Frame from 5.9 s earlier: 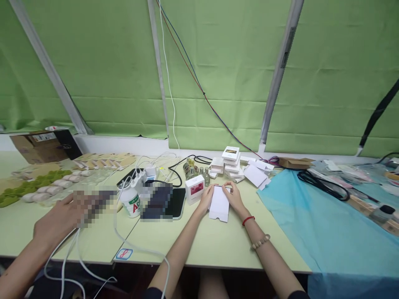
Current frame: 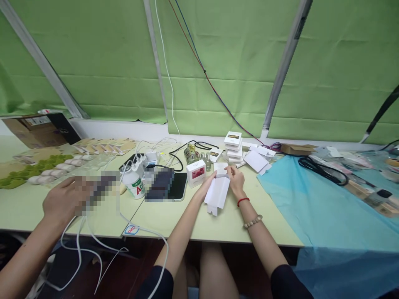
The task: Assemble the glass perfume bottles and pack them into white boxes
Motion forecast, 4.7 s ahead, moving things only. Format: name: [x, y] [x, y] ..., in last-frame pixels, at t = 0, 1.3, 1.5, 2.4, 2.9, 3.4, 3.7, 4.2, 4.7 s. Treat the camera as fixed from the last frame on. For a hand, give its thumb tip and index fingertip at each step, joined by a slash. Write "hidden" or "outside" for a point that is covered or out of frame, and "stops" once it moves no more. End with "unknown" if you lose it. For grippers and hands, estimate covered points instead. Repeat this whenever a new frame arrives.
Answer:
white perfume carton with flower picture: [218, 190] [221, 185] [220, 185] [222, 188] [221, 188] [221, 188] [222, 187] [223, 182] [212, 176]
left hand: [216, 171]/[215, 177] [215, 170]/[217, 167] [212, 170]/[215, 168] [219, 171]/[220, 171] [212, 169]/[219, 174] [213, 168]/[218, 173] [214, 169]/[219, 174] [212, 167]/[220, 169] [208, 166]/[218, 168]
right hand: [229, 168]/[225, 171] [226, 166]/[227, 166] [220, 172]/[221, 172] [224, 168]/[224, 170] [224, 168]/[224, 175] [224, 169]/[222, 173] [224, 169]/[223, 174] [232, 167]/[229, 162] [222, 178]/[222, 161]

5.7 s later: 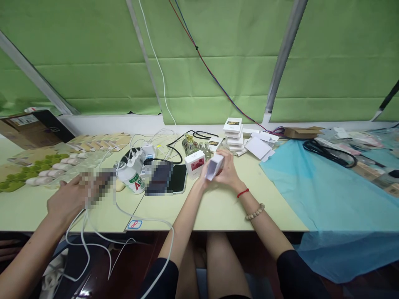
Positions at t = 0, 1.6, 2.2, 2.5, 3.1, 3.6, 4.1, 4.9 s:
white perfume carton with flower picture: [214, 166] hidden [250, 151] [249, 151] [250, 150] [249, 149] [246, 150] [244, 149]
left hand: [211, 157]/[217, 160] [226, 171]/[225, 166] [229, 173]/[226, 163] [226, 171]/[224, 166] [230, 172]/[221, 161] [231, 176]/[220, 159] [231, 174]/[222, 157] [228, 170]/[215, 154]

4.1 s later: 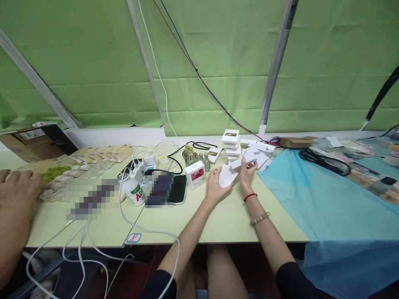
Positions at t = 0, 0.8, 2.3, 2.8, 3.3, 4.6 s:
white perfume carton with flower picture: [244, 159] [242, 159] [244, 159] [241, 158] [235, 160] [227, 163]
white cardboard insert: [227, 175] [222, 171] [221, 170] [221, 171] [223, 171] [219, 171]
left hand: [231, 184]/[222, 167] [228, 179]/[215, 164] [222, 176]/[220, 168] [223, 176]/[217, 165] [224, 177]/[224, 166] [222, 174]/[215, 167]
right hand: [244, 158]/[252, 158] [244, 158]/[245, 155] [243, 157]/[246, 158] [239, 158]/[241, 156] [234, 160]/[235, 157] [223, 166]/[234, 154]

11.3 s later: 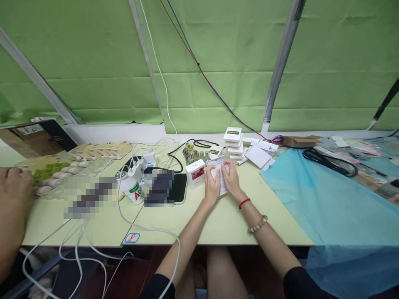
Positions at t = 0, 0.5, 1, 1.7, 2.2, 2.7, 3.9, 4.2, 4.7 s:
white perfume carton with flower picture: [219, 177] [220, 177] [222, 174] [222, 175] [221, 171] [218, 177] [231, 219] [227, 225] [226, 221]
left hand: [218, 171]/[215, 168] [218, 171]/[216, 170] [217, 172]/[219, 171] [220, 172]/[220, 171] [230, 178]/[215, 163] [211, 166]/[222, 169] [227, 200]/[242, 204] [224, 206]/[245, 216] [221, 202]/[244, 210]
right hand: [224, 165]/[223, 164] [224, 166]/[224, 167] [230, 166]/[231, 165] [228, 167]/[228, 164] [232, 163]/[226, 168] [239, 161]/[230, 164] [215, 171]/[216, 166] [210, 164]/[208, 164] [207, 161]/[207, 155]

